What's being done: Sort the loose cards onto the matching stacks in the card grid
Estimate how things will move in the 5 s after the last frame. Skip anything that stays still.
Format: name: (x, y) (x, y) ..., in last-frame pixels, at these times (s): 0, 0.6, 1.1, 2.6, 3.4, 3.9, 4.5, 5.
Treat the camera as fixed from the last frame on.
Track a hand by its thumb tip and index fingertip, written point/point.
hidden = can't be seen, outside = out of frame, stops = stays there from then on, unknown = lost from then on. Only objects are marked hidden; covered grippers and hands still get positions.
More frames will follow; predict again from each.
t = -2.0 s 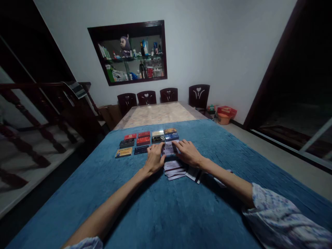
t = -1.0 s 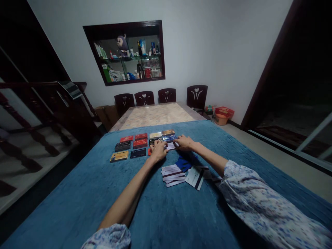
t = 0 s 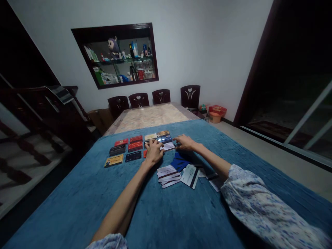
dark blue card: (179, 161) (179, 161) (184, 158) (180, 151) (179, 148) (175, 144) (165, 139) (164, 139)
left hand: (164, 150)/(164, 148) (175, 158)/(178, 153) (176, 162)/(180, 158) (170, 154)/(176, 148) (169, 151)/(174, 145) (169, 151)/(170, 140) (160, 145)/(162, 138) (159, 144)/(162, 140)
right hand: (177, 149)/(172, 141) (192, 151)/(188, 147) (190, 164)/(188, 158) (187, 151)/(183, 147) (187, 153)/(179, 142) (181, 149)/(177, 138) (172, 141)/(167, 135) (171, 143)/(167, 138)

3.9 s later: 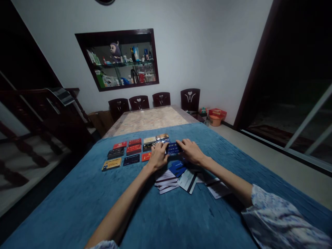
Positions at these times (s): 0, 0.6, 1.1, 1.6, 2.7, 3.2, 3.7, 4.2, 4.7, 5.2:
dark blue card: (174, 148) (164, 143) stops
lavender card: (165, 176) (165, 176) (165, 176) (165, 176) (165, 176) (165, 176) (165, 176) (165, 176) (163, 176) (159, 170)
left hand: (167, 155)/(169, 144) (159, 148)/(161, 142) (158, 148)/(161, 144) (159, 148)/(161, 143) (158, 147)/(160, 144) (160, 154)/(165, 149) (161, 178)/(167, 174) (161, 184)/(165, 177) (159, 183)/(163, 181) (150, 171)/(157, 169)
right hand: (180, 153)/(176, 142) (171, 145)/(167, 139) (170, 146)/(166, 142) (170, 147)/(167, 143) (174, 145)/(171, 142) (175, 147)/(170, 147) (169, 169)/(165, 169) (170, 173)/(167, 173) (171, 178)/(166, 174) (162, 167)/(163, 168)

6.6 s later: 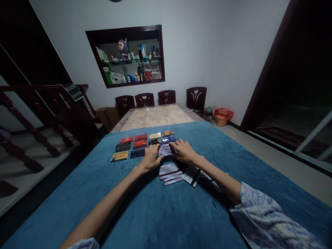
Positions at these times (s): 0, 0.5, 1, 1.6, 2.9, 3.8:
lavender card: (165, 150) (169, 145) stops
left hand: (161, 156)/(162, 147) (166, 150)/(165, 145) (167, 151)/(168, 146) (167, 151)/(168, 147) (160, 177)/(165, 168) (159, 173)/(162, 173)
right hand: (174, 155)/(169, 146) (175, 148)/(173, 143) (177, 150)/(173, 144) (176, 149)/(173, 145) (175, 171)/(171, 166) (174, 170)/(171, 170)

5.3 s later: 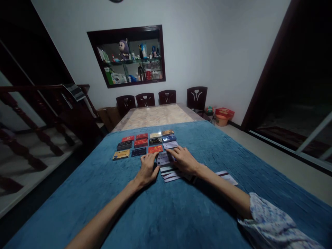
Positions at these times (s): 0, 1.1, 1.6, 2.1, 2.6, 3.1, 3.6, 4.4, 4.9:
lavender card: (163, 158) (169, 144) stops
dark blue card: (182, 159) (182, 159) (182, 159) (182, 159) (182, 159) (182, 159) (184, 159) (185, 156) (183, 152)
left hand: (158, 166)/(160, 153) (165, 150)/(166, 144) (166, 150)/(167, 146) (166, 150)/(167, 146) (166, 150)/(167, 146) (174, 155)/(177, 150) (181, 164)/(181, 161) (180, 159)/(182, 159) (177, 153)/(179, 158)
right hand: (173, 161)/(166, 151) (176, 147)/(172, 141) (177, 147)/(173, 142) (177, 147)/(173, 144) (180, 146)/(174, 142) (189, 150)/(185, 148) (192, 161)/(186, 156) (191, 156)/(187, 155) (190, 150)/(185, 150)

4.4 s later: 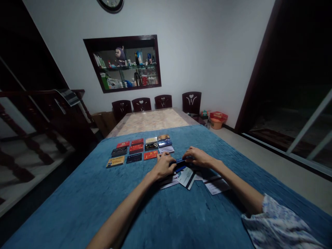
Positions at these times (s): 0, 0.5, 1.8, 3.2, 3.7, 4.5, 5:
dark blue card: (180, 162) (178, 157) (177, 153) (167, 146) (165, 143) stops
left hand: (176, 165)/(178, 165) (173, 158)/(174, 163) (169, 158)/(172, 148) (163, 153)/(163, 147) (161, 149)/(161, 144) stops
right hand: (186, 161)/(182, 161) (186, 155)/(181, 155) (187, 157)/(181, 145) (175, 150)/(173, 145) (172, 147)/(169, 141) stops

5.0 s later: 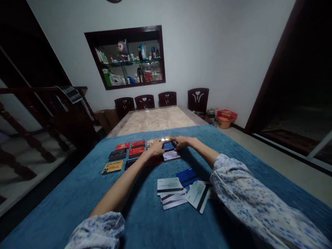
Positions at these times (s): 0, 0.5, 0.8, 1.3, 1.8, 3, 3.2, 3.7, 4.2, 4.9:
pale gray-green card: (170, 185) (170, 185) (170, 185) (170, 185) (170, 185) (167, 184) (168, 183) (165, 175) (164, 172) (164, 169)
left hand: (162, 151)/(165, 145) (163, 151)/(165, 146) (162, 151)/(166, 145) (164, 150)/(165, 147) (161, 154)/(165, 153) (160, 195)/(165, 187) (160, 191)/(164, 187) (155, 178)/(160, 176) (154, 177)/(161, 168) (156, 178)/(158, 164)
right hand: (176, 150)/(171, 143) (176, 149)/(172, 146) (177, 149)/(173, 146) (178, 149)/(172, 144) (181, 148)/(177, 148) (176, 191)/(171, 184) (177, 191)/(170, 182) (174, 174)/(169, 174) (175, 173)/(169, 164) (174, 174)/(167, 161)

